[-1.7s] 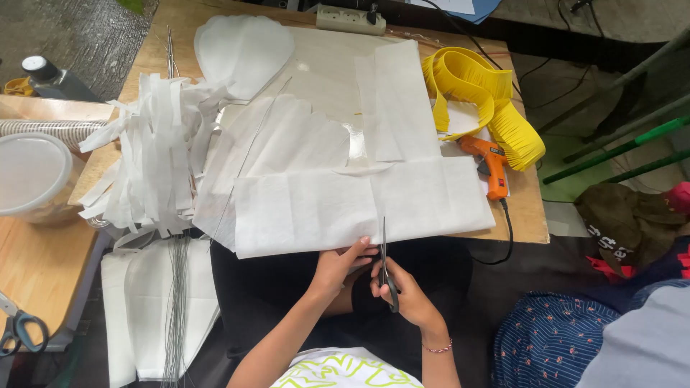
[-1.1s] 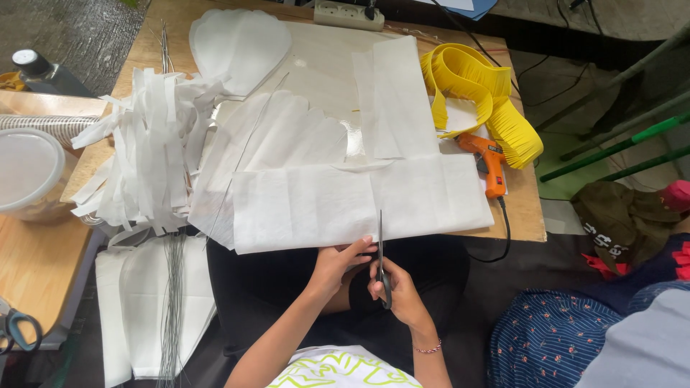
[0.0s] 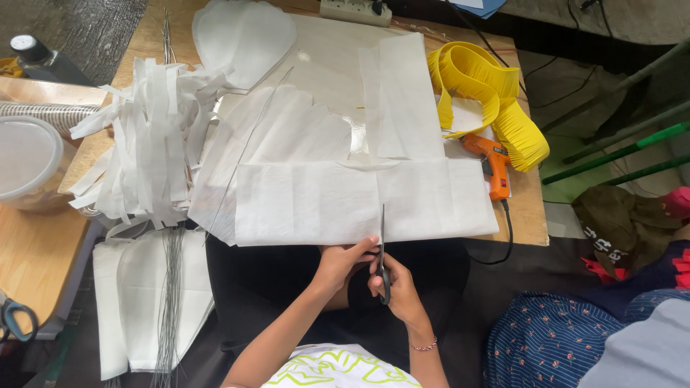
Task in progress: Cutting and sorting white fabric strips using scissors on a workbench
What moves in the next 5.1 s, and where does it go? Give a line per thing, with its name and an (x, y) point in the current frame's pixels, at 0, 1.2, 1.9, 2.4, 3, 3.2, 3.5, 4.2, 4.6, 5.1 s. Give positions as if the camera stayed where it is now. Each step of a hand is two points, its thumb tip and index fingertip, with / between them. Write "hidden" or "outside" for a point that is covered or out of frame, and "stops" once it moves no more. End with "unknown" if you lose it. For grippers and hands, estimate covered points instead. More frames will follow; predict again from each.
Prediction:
black-handled scissors: (382, 257) (383, 247) (382, 238) (383, 235) (384, 233) (384, 231) (385, 229) stops
long folded white fabric: (345, 203) (346, 202) (344, 201) (345, 201) (339, 204) (333, 203) (327, 204) (315, 205) (312, 207) (310, 209)
left hand: (377, 237)/(377, 246) (377, 236)/(376, 245) (390, 238)/(377, 250) (392, 238)/(375, 247) (396, 235)/(364, 237) (397, 235)/(365, 234) (403, 242)/(378, 245) (400, 247)/(372, 245) (400, 251)/(369, 246) (389, 253)/(372, 251)
right hand: (373, 278)/(373, 274) (377, 269)/(367, 259) (373, 256)/(368, 256) (374, 250)/(370, 254) (377, 249)/(372, 253) (379, 246)/(373, 260) (375, 241)/(373, 253) (378, 242)/(372, 242) stops

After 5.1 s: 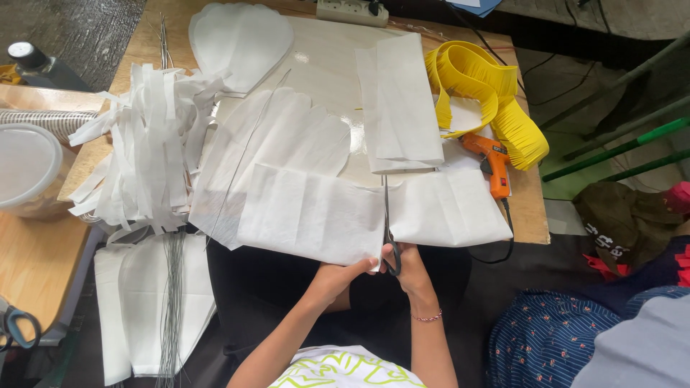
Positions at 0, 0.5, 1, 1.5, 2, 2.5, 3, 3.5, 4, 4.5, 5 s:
black-handled scissors: (387, 228) (386, 229) (385, 229) (388, 236) (384, 274) (491, 298) (420, 169) (402, 127) (405, 133) (393, 147) (393, 147)
long folded white fabric: (315, 216) (313, 218) (310, 221) (313, 226) (301, 217) (303, 221) (302, 235) stops
short folded white fabric piece: hidden hidden hidden hidden (446, 213) (446, 213) (431, 226) (390, 244) (360, 219) (391, 192) (386, 189)
left hand: (394, 257)/(376, 255) (391, 261)/(376, 263) (383, 269)/(374, 271) (388, 279)/(366, 269) (365, 254)/(360, 252) (370, 269)/(374, 259) (410, 255)/(400, 252) (349, 251)/(337, 238) (298, 230)/(310, 187) (321, 207)/(326, 181) (338, 170)/(333, 166)
right hand: (386, 245)/(377, 244) (387, 247)/(378, 255) (388, 239)/(377, 260) (382, 232)/(379, 250) (381, 285)/(367, 261) (448, 281)/(482, 259) (430, 178)/(430, 155) (419, 133)/(419, 122) (410, 134)/(414, 136) (427, 197)/(443, 170) (431, 182)/(442, 178)

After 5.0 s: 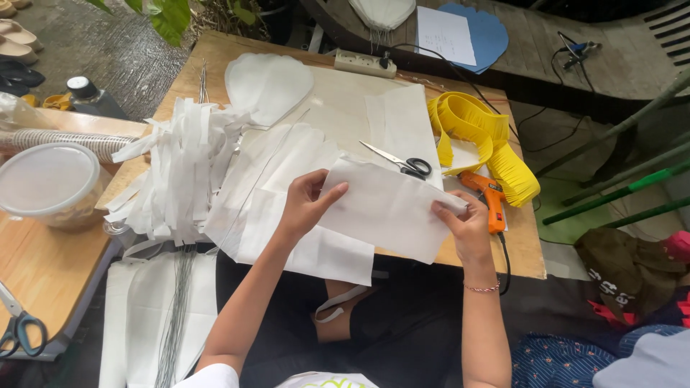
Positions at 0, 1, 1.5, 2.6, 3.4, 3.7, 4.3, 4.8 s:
short folded white fabric piece: (386, 209) (374, 199) (384, 216) (387, 213) (389, 206) (385, 198) (382, 192) (384, 209)
left hand: (344, 191)/(339, 187) (340, 173)/(336, 167) (330, 200)/(342, 194) (343, 208)/(340, 194) (340, 202)/(340, 185) (343, 186)/(339, 183) (334, 182)/(331, 178) (321, 206)/(332, 205)
right hand: (427, 206)/(437, 203) (409, 206)/(422, 185) (428, 211)/(431, 214) (433, 212)/(435, 209) (430, 199)/(432, 187) (426, 197)/(426, 188) (427, 199)/(430, 191) (430, 210)/(429, 207)

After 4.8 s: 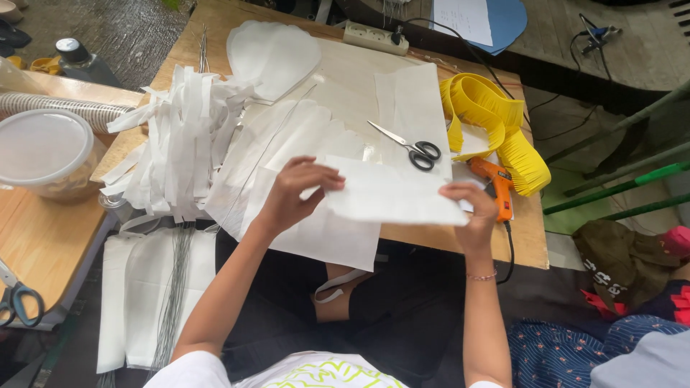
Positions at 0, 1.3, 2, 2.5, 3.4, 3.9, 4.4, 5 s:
short folded white fabric piece: (394, 194) (366, 196) (390, 194) (385, 190) (407, 220) (403, 240) (408, 224) (412, 200)
left hand: (329, 188)/(341, 188) (323, 197)/(316, 195) (372, 195)/(381, 173) (382, 181)/(387, 174) (406, 206)/(411, 204) (393, 210)/(415, 203) (393, 213)/(410, 184) (394, 219)/(406, 164)
right hand: (439, 196)/(439, 194) (417, 204)/(431, 217) (414, 202)/(421, 195) (423, 192)/(456, 174) (440, 212)/(453, 210) (454, 196)/(460, 196) (439, 197)/(476, 151) (419, 207)/(428, 172)

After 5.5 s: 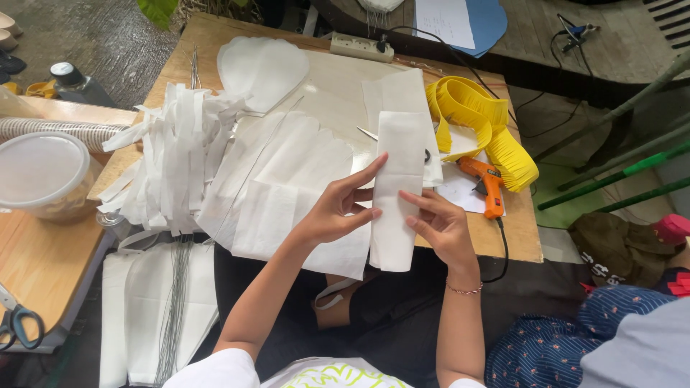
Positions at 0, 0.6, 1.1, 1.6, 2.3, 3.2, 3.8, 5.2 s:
black-handled scissors: (370, 135) (370, 135) (370, 135) (370, 135) (403, 148) (424, 147) (402, 238) (414, 213)
short folded white fabric piece: (397, 192) (386, 185) (361, 180) (347, 179) (330, 179) (321, 142) (372, 166) (380, 169)
left hand: (382, 213)/(388, 156) (387, 235)/(393, 203) (371, 233)/(368, 192) (367, 232)/(357, 188) (348, 208)/(327, 176) (354, 171)/(319, 143) (401, 199)/(374, 170) (410, 202)/(389, 173)
right hand: (406, 220)/(407, 191) (407, 207)/(402, 177) (396, 215)/(385, 189) (386, 206)/(369, 181) (412, 166)/(408, 151) (423, 171)/(418, 144) (390, 270)/(390, 234) (405, 247)/(405, 199)

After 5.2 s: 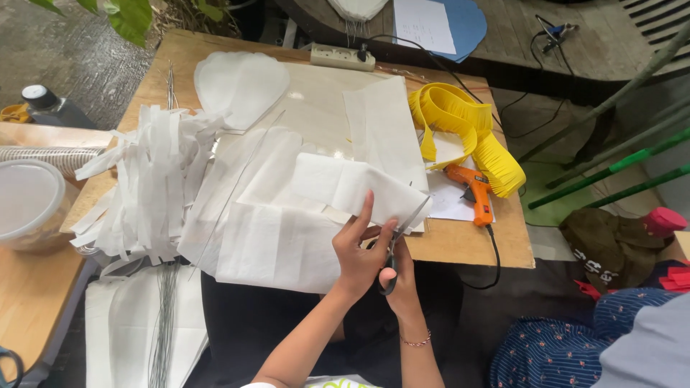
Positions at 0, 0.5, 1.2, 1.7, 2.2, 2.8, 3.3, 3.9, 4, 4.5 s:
black-handled scissors: (396, 237) (399, 235) (404, 240) (408, 240) (410, 238) (412, 235) (415, 236) (442, 243) (458, 243) (456, 208)
short folded white fabric piece: (360, 190) (361, 192) (366, 197) (366, 203) (366, 209) (361, 216) (366, 219) (362, 216) (369, 219) (393, 268)
left hand: (393, 222)/(370, 194) (393, 225)/(368, 196) (401, 236)/(378, 203) (407, 245)/(381, 210) (406, 250)/(381, 217) (402, 253)/(378, 222) (398, 255)/(383, 229) (388, 260)/(375, 224) (381, 266)/(374, 226) (339, 310)/(381, 287)
right hand: (389, 272)/(389, 218) (390, 276)/(381, 225) (399, 274)/(384, 237) (401, 266)/(387, 231) (399, 269)/(388, 225) (406, 273)/(390, 221) (413, 269)/(394, 225) (437, 263)/(427, 232) (454, 260)/(440, 227) (433, 232)/(433, 192)

